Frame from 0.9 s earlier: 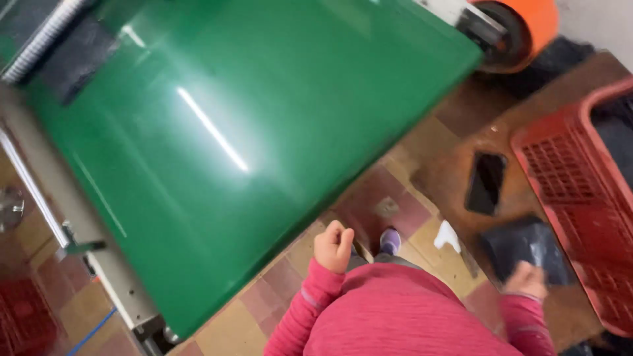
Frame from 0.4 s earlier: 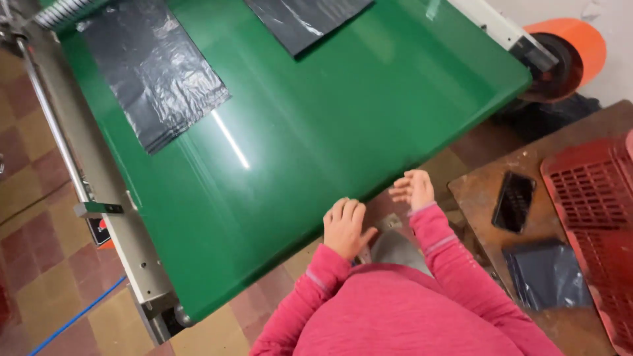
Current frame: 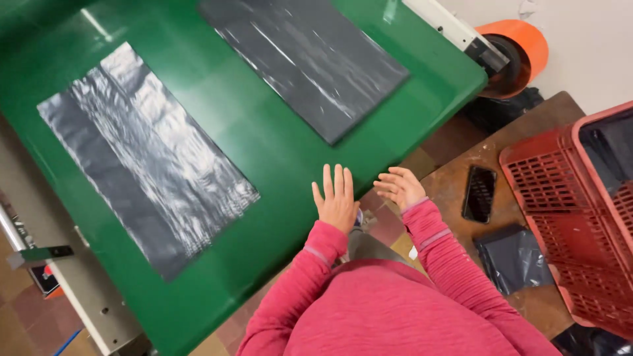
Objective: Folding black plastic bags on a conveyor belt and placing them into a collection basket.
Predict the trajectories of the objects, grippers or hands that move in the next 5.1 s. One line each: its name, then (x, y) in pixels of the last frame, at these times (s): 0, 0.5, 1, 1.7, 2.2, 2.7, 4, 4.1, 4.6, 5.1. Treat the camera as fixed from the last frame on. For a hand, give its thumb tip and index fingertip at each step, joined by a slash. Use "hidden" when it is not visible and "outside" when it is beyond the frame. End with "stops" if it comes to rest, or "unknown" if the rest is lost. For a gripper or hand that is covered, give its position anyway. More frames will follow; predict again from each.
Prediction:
black plastic bag: (307, 59) (347, 128) (331, 106) (333, 115) (339, 108) (351, 129) (382, 97) stops
black plastic bag: (148, 160) (148, 160) (148, 160) (148, 160) (148, 160) (148, 160) (165, 230) (159, 236) (171, 216) (192, 177)
left hand: (359, 203)/(345, 168) (372, 220)/(372, 201) (263, 96)/(256, 98) (256, 132)/(287, 112) (321, 161)/(311, 151) (318, 118)/(322, 131) (199, 280)/(206, 279) (189, 291)/(196, 282) (118, 261)/(138, 245) (156, 200)/(142, 193)
right hand: (399, 174)/(392, 168) (460, 182)/(469, 152) (356, 47)/(362, 28) (372, 80)/(367, 74) (364, 134)/(357, 124) (368, 148)/(361, 142) (261, 231)/(264, 216) (261, 240)/(263, 217) (280, 173)/(271, 165) (206, 128)/(198, 103)

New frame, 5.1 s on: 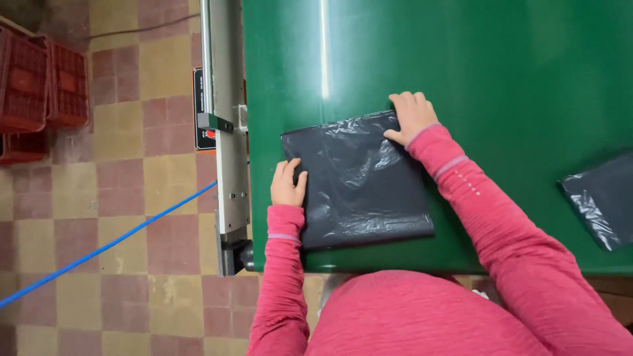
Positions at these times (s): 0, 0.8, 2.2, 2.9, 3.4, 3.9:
black plastic bag: (603, 201) (603, 201) (603, 201) outside outside outside
black plastic bag: (358, 181) (370, 192) (508, 258) outside outside outside
left hand: (305, 174)/(297, 162) (306, 209)/(295, 180) (448, 230)/(449, 223) outside/(618, 122) outside outside/(625, 345)
right hand: (387, 130)/(395, 101) (419, 203)/(415, 198) (479, 243)/(490, 235) outside outside outside

